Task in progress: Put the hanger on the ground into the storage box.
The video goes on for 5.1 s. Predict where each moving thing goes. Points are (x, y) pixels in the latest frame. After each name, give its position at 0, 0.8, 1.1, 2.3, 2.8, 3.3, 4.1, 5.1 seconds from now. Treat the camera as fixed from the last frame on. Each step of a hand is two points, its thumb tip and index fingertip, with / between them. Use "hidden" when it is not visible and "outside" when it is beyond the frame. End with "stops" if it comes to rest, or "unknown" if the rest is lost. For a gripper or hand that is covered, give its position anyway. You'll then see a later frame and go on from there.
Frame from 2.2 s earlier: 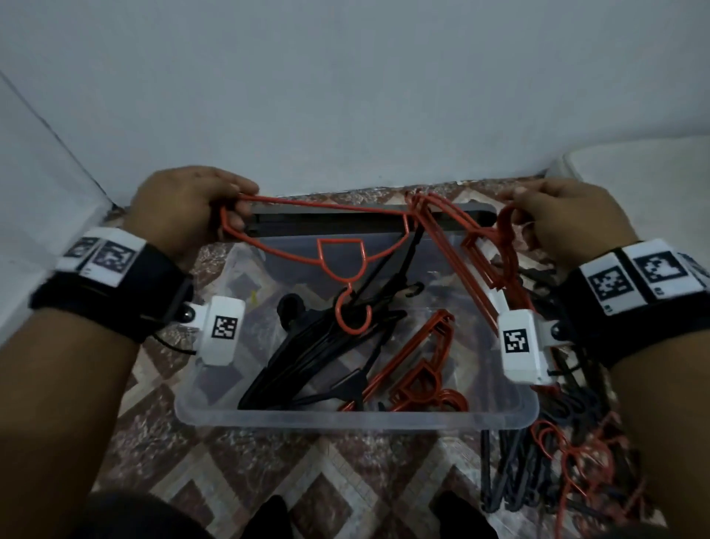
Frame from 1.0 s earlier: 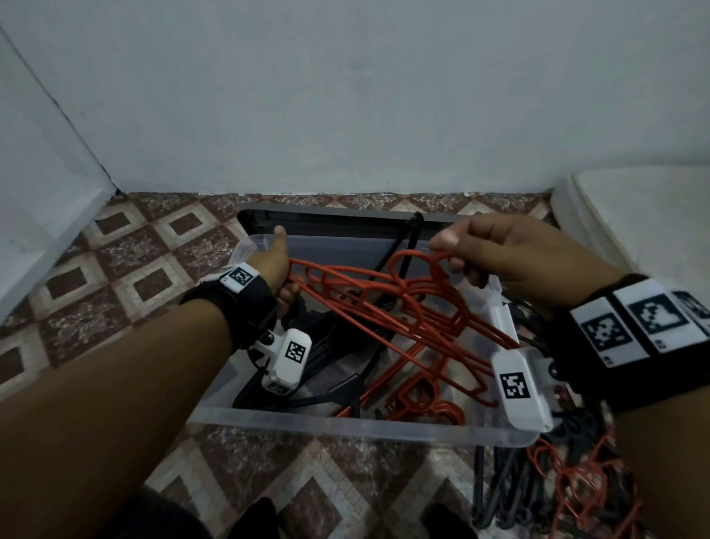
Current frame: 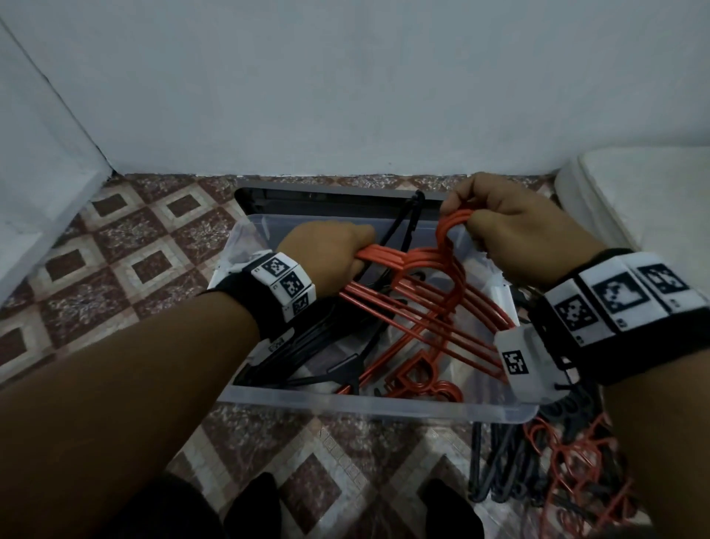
bunch of red hangers: (427, 298) (438, 248) (468, 210) hidden (402, 342) (404, 343) (408, 359) (408, 359)
bunch of black hangers: (327, 350) (327, 350) (327, 350) (327, 350) (378, 258) (367, 252) (356, 273) (472, 242)
left hand: (366, 259)/(366, 252) (424, 192)/(415, 128) (408, 254)/(397, 224) unknown
right hand: (467, 222)/(442, 214) (464, 212)/(453, 224) (484, 190)/(467, 194) unknown

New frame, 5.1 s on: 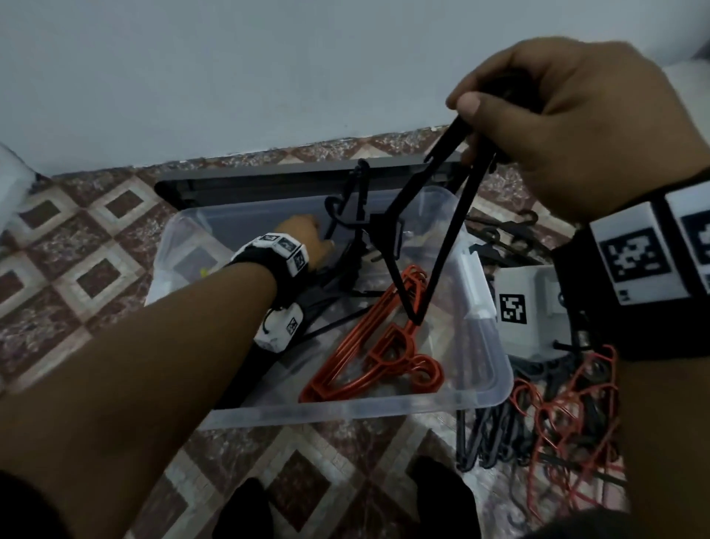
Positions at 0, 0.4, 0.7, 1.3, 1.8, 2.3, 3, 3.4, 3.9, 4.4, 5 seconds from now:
bunch of black hangers: (422, 217) (422, 209) (414, 200) (364, 227) (347, 277) (435, 235) (477, 278) (490, 276) (443, 251) (405, 277) (402, 267)
black plastic hanger: (353, 228) (353, 228) (353, 228) (353, 228) (353, 228) (353, 228) (347, 237) (282, 174) (322, 263) (370, 304) (382, 287)
left hand: (327, 245)/(314, 235) (309, 261)/(301, 262) (293, 240)/(294, 250) (216, 181)/(235, 177) (345, 208)/(353, 200) (363, 163)/(374, 153) (332, 232)/(325, 233) (264, 167)/(254, 168) (268, 233)/(280, 242) (318, 286)/(306, 306) (326, 263)/(310, 260)
right hand: (466, 86)/(455, 95) (484, 83)/(471, 89) (504, 67)/(487, 76) (498, 115)/(482, 121) (367, 159)/(373, 144) (411, 160)/(407, 180) (474, 193)/(458, 208) (519, 190)/(490, 207) (440, 155)/(429, 199) (389, 214)/(375, 180) (384, 175)/(381, 140)

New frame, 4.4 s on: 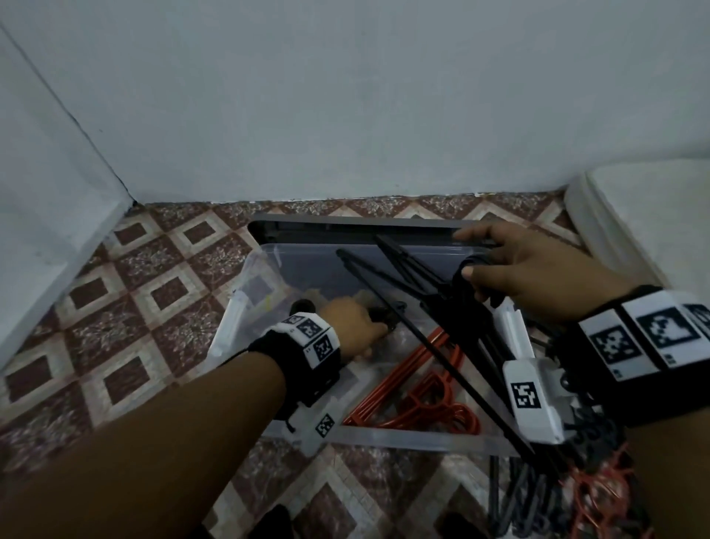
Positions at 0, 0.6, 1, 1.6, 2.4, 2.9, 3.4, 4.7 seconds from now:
bunch of black hangers: (460, 322) (458, 314) (426, 185) (450, 217) (392, 298) (333, 336) (335, 338) hidden
black plastic hanger: (438, 339) (450, 326) (422, 185) (440, 219) (386, 299) (333, 335) (336, 336) hidden
left hand: (385, 320)/(372, 337) (398, 302)/(385, 297) (370, 239)/(365, 263) (426, 276)/(440, 288) (356, 297)/(350, 292) (293, 339)/(291, 333) (331, 337)/(294, 296) (588, 356)/(579, 314)
right hand: (461, 268)/(452, 241) (463, 239)/(462, 214) (445, 255)/(444, 253) (411, 277)/(444, 177) (406, 353)/(392, 252) (427, 320)/(440, 247) (412, 312)/(422, 265) outside

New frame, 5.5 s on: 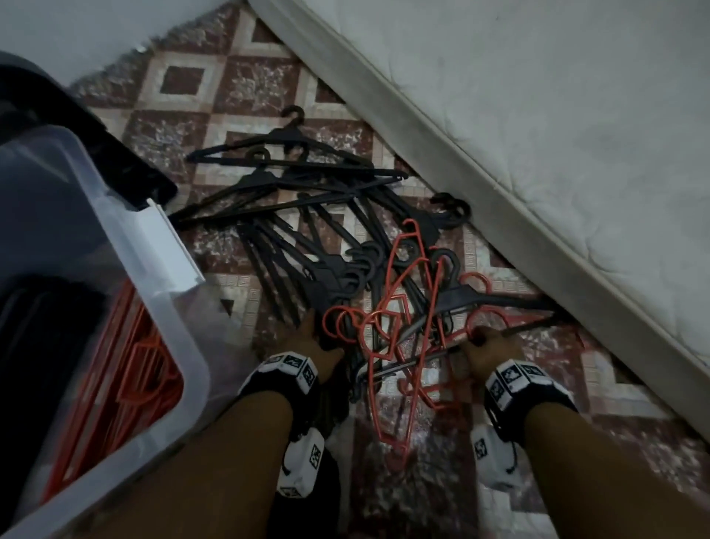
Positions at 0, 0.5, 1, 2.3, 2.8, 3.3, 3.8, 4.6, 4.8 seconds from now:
tangle of black and red hangers: (383, 306) (385, 315) (383, 312) (397, 302) (403, 298) (448, 314) (574, 224) hidden hidden
left hand: (345, 348)/(317, 306) (322, 320)/(285, 310) (337, 346)/(333, 355) (392, 312)/(373, 327) (412, 325)/(381, 313) (440, 361)/(420, 325) (572, 294)/(539, 238) unknown
right hand: (462, 341)/(472, 336) (448, 330)/(481, 320) (404, 368)/(409, 357) (417, 315)/(422, 321) (412, 334)/(414, 331) (465, 361)/(469, 340) (578, 317)/(658, 268) unknown

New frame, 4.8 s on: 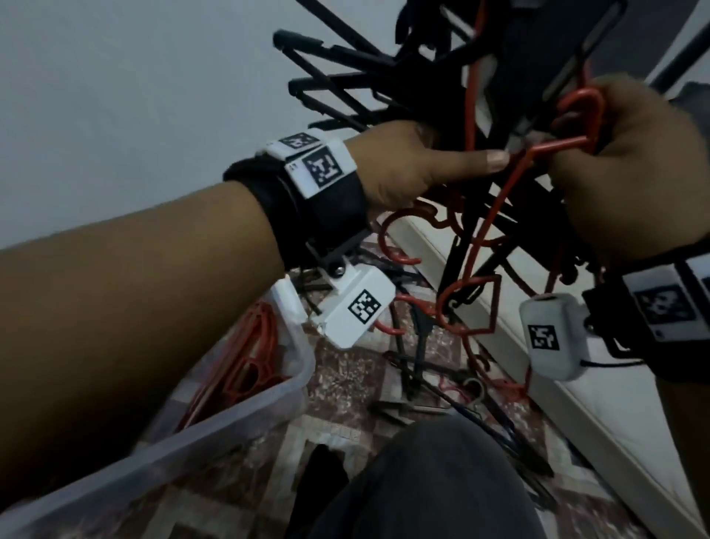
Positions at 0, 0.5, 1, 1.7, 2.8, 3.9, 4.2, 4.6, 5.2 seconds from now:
tangle of black and red hangers: (499, 122) outside (57, 320) (81, 383) (137, 366) (43, 399) stops
small bunch of black hangers: hidden hidden hidden hidden (95, 364) (50, 340) (66, 323) (52, 335) (105, 316)
left hand: (505, 159)/(487, 165) (93, 254)/(130, 258) (84, 316)/(102, 335) (29, 376)/(31, 391) (86, 337)/(63, 307) outside outside/(1, 244) outside/(21, 235) (54, 273)/(71, 266)
right hand: (531, 129)/(543, 103) (121, 209)/(87, 182) (96, 292)/(90, 282) (120, 320)/(122, 310) (128, 269)/(142, 266) (118, 285)/(126, 266) (120, 291)/(127, 260) (60, 271)/(67, 264) (126, 252)/(97, 245)

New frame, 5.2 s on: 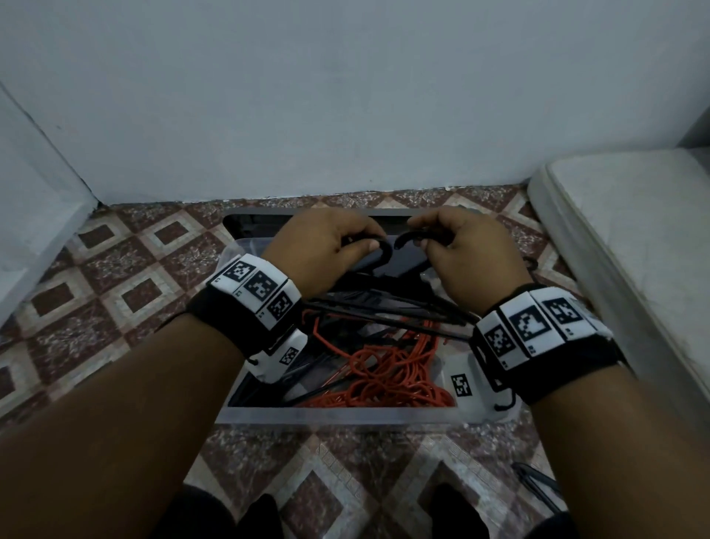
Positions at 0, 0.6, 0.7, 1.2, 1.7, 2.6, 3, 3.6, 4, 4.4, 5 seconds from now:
small bunch of black hangers: (394, 289) (394, 305) (397, 306) (453, 282) (469, 282) (459, 284) (457, 285) (456, 285) (452, 286) (456, 283) (469, 282)
thin red hanger: (372, 345) (372, 345) (372, 345) (372, 345) (381, 342) (387, 330) (388, 336) (400, 358) stops
black plastic hanger: hidden hidden hidden (343, 312) (343, 312) (343, 312) (343, 312) (341, 336) (339, 336) (348, 325) (329, 276)
left hand: (375, 239)/(384, 236) (385, 236)/(397, 232) (387, 239)/(400, 232) (307, 302)/(293, 295) (347, 331)/(338, 326) (341, 293)/(359, 277) (350, 309)/(339, 312) (334, 340)/(324, 325) (334, 303)/(321, 281) (357, 307)/(348, 303) (333, 225)/(338, 226)
right hand: (428, 237)/(408, 224) (395, 254)/(402, 230) (399, 249)/(400, 211) (454, 230)/(452, 203) (466, 222)/(462, 202) (460, 229)/(454, 208) (458, 232)/(453, 212) (456, 235)/(451, 215) (452, 232)/(448, 212) (460, 228)/(454, 210) (476, 223)/(469, 208)

